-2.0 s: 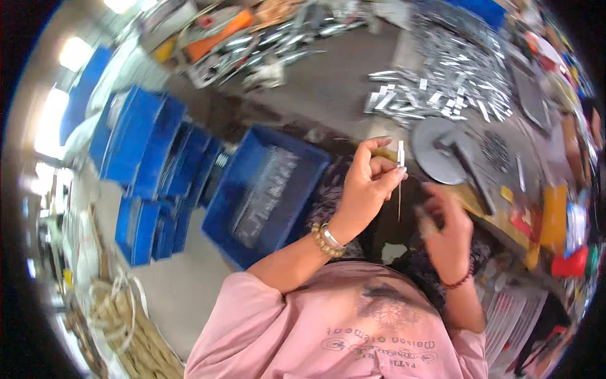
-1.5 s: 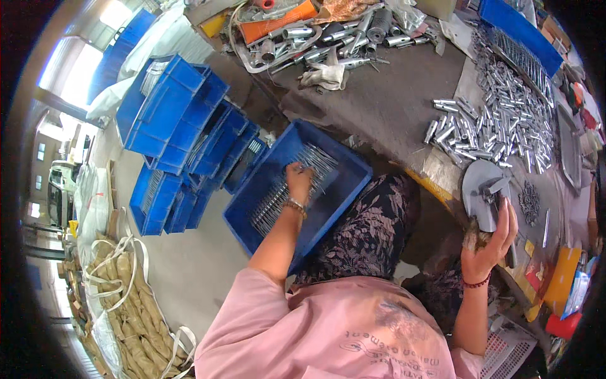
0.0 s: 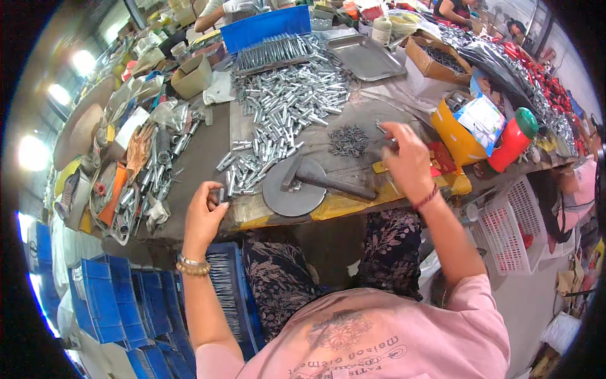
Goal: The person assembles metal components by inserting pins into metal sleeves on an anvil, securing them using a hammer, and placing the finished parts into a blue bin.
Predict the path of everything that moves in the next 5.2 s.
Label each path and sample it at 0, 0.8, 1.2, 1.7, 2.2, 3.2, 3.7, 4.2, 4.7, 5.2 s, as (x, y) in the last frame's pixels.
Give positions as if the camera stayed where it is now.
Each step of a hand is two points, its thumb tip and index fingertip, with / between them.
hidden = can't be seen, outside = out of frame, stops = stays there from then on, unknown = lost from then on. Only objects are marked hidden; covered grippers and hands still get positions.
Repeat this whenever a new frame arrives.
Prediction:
silver metal sleeve: (222, 195) (289, 201) (288, 203) (289, 204) (287, 202) (289, 203) (289, 200) (292, 201) (290, 200) (280, 207)
thin metal rod: (386, 132) (333, 182) (307, 201) (303, 202) (313, 196) (306, 200) hidden hidden hidden (296, 206)
left hand: (227, 206)/(219, 189) (285, 207)/(283, 200) (282, 209)/(281, 200) (283, 210)/(282, 200) (283, 208)/(282, 201) (284, 209)/(283, 201) (284, 210)/(283, 203) (285, 210)/(282, 203) (285, 208)/(281, 204) (274, 214)/(275, 207)
right hand: (382, 151)/(382, 129) (359, 181)/(350, 177) (332, 199)/(322, 196) (323, 200)/(312, 199) (374, 152)/(368, 142) (318, 183)/(305, 177) (306, 197)/(283, 184) (304, 199)/(279, 175) (304, 200)/(279, 180) (309, 202)/(291, 181)

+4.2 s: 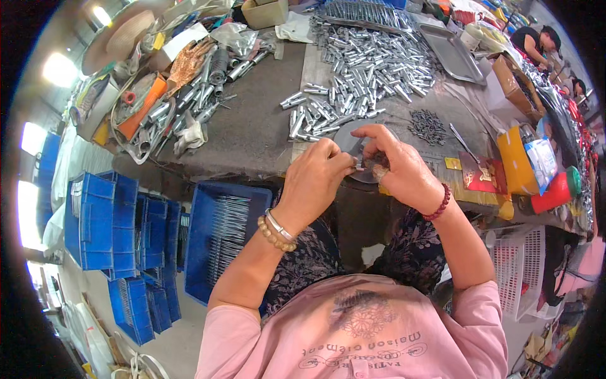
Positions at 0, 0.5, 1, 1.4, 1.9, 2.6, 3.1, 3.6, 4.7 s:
dark-handled hammer: (363, 147) (363, 147) (383, 153) (399, 159) (386, 158) (392, 148) stops
silver metal sleeve: (357, 165) (355, 163) (341, 167) (358, 165) (353, 166) (356, 165) (346, 174) (237, 222) hidden
thin metal rod: hidden hidden (358, 171) (382, 170) (374, 168) (371, 192) (354, 204) (256, 228) hidden
left hand: (346, 171)/(347, 163) (346, 170)/(344, 164) (333, 172)/(336, 165) (351, 167)/(348, 160) (346, 169)/(347, 162) (340, 171)/(336, 144) (346, 186)/(329, 160) (241, 214)/(230, 211) (241, 133)/(236, 125)
right hand: (374, 167)/(358, 133) (373, 168)/(357, 137) (375, 172)/(366, 143) (417, 183)/(405, 147) (414, 187)/(396, 159) (378, 214)/(376, 196) (363, 231)/(356, 211) (386, 166)/(388, 136) (368, 185)/(368, 150)

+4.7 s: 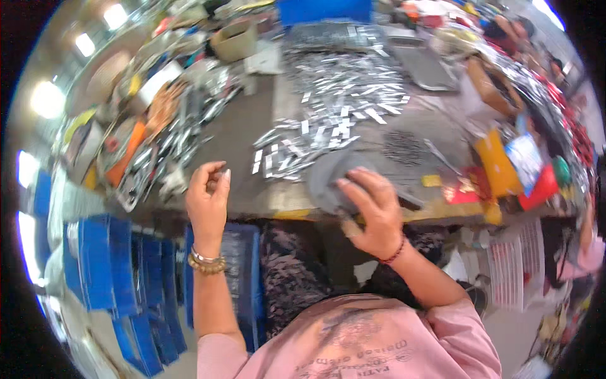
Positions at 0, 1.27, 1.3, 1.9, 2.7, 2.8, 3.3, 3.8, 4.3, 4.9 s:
dark-handled hammer: (402, 195) (402, 195) (402, 195) (402, 195) (402, 195) (402, 195) (402, 195) (402, 195) (402, 195) (368, 194)
thin metal rod: hidden (371, 185) (368, 191) (353, 195) stops
left hand: (223, 174)/(218, 167) (324, 197)/(322, 188) (324, 197)/(323, 189) stops
right hand: (348, 215)/(344, 182) (382, 194)/(376, 177) (378, 195)/(373, 185) (373, 197)/(368, 195) (405, 162)/(401, 153) (398, 161)/(396, 153) (371, 187)/(370, 173) (353, 197)/(347, 187) (383, 190)/(372, 167) (390, 214)/(374, 191)

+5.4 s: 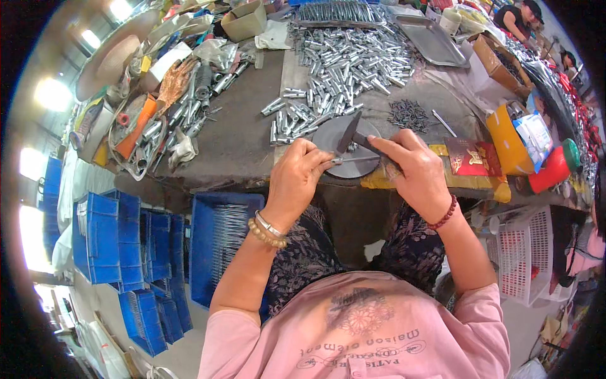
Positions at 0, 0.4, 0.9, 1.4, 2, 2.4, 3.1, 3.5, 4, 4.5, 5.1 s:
silver metal sleeve: (335, 161) (335, 163) (341, 162) (316, 170) (231, 230) hidden hidden hidden hidden hidden hidden
thin metal rod: (360, 159) (361, 161) (354, 188) (332, 202) (249, 233) hidden hidden hidden hidden hidden hidden
silver metal sleeve: hidden hidden hidden hidden hidden hidden (280, 140) (276, 142) (283, 135) (267, 134) (269, 136)
thin metal rod: hidden hidden hidden hidden hidden hidden hidden hidden hidden (435, 79) (428, 136)
left hand: (329, 164)/(329, 156) (326, 166)/(330, 156) (324, 176)/(318, 152) (320, 183)/(299, 161) (236, 225)/(226, 227) (235, 214)/(227, 217) (282, 148)/(280, 138) (289, 144)/(280, 140) (290, 137)/(283, 135) (281, 133)/(275, 131) (282, 134)/(278, 132)
right hand: (391, 166)/(375, 142) (383, 173)/(381, 163) (365, 213)/(359, 192) (350, 220)/(341, 197) (360, 172)/(359, 134) (357, 173)/(362, 135) (327, 184)/(329, 137) (316, 183)/(323, 137) (433, 138)/(434, 121) (432, 106)/(431, 101) (443, 147)/(441, 146)

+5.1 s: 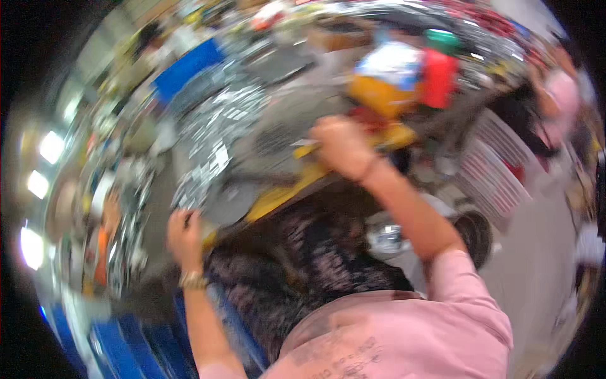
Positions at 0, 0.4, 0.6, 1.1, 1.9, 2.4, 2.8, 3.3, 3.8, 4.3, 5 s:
dark-handled hammer: (258, 179) (258, 179) (258, 179) (258, 179) (258, 179) (258, 179) (258, 179) (258, 179) (258, 179) (258, 179) (243, 192)
silver metal sleeve: (187, 220) (208, 210) (229, 214) (234, 214) (234, 219) (233, 218) (238, 216) stops
thin metal rod: (303, 143) (248, 199) (244, 206) (245, 207) (240, 211) (254, 204) (254, 203) (245, 206) (249, 203) stops
left hand: (195, 214)/(193, 214) (210, 217)/(206, 211) (228, 217)/(224, 212) (230, 222)/(226, 215) (232, 227)/(229, 220) (231, 224)/(228, 219) (234, 224)/(230, 218) (230, 223)/(228, 216) (231, 221)/(225, 211) (233, 221)/(228, 215) (234, 223)/(229, 217)
right hand: (322, 141)/(321, 142) (275, 192)/(263, 191) (269, 198)/(257, 198) (267, 201)/(255, 200) (263, 209)/(249, 206) (299, 149)/(289, 147) (272, 171)/(255, 165) (248, 204)/(211, 191) (233, 212)/(200, 207) (270, 178)/(248, 165) (270, 196)/(237, 187)

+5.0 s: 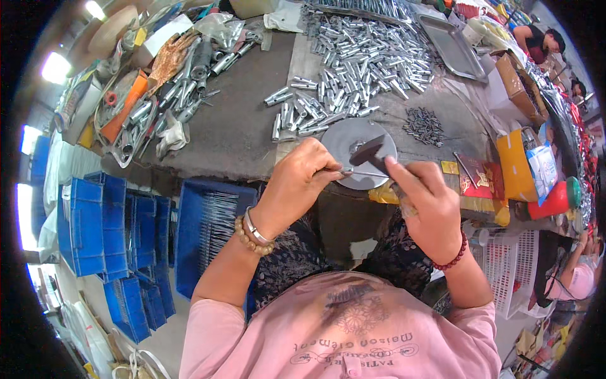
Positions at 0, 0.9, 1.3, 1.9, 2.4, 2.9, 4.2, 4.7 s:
dark-handled hammer: (383, 166) (386, 161) (390, 153) stops
silver metal sleeve: (346, 171) (343, 171) (343, 174) (331, 180) (218, 226) hidden hidden hidden
thin metal rod: (371, 174) (372, 172) (364, 197) (339, 218) (237, 232) hidden hidden hidden
silver metal sleeve: hidden hidden hidden hidden hidden hidden (287, 133) (337, 166)
thin metal rod: (465, 170) (465, 170) (465, 170) (465, 170) (465, 170) (465, 170) (437, 157) (363, 170)
left hand: (335, 177)/(334, 168) (333, 175)/(333, 167) (335, 178)/(343, 162) (333, 198)/(311, 164) (223, 221)/(214, 221) (212, 210)/(207, 213) (293, 138)/(291, 118) (331, 171)/(330, 160)
right hand: (406, 192)/(390, 162) (405, 185)/(390, 152) (384, 214)/(380, 197) (350, 246)/(345, 216) (367, 187)/(386, 149) (361, 193)/(381, 152) (440, 175)/(446, 161) (384, 182)/(381, 171)

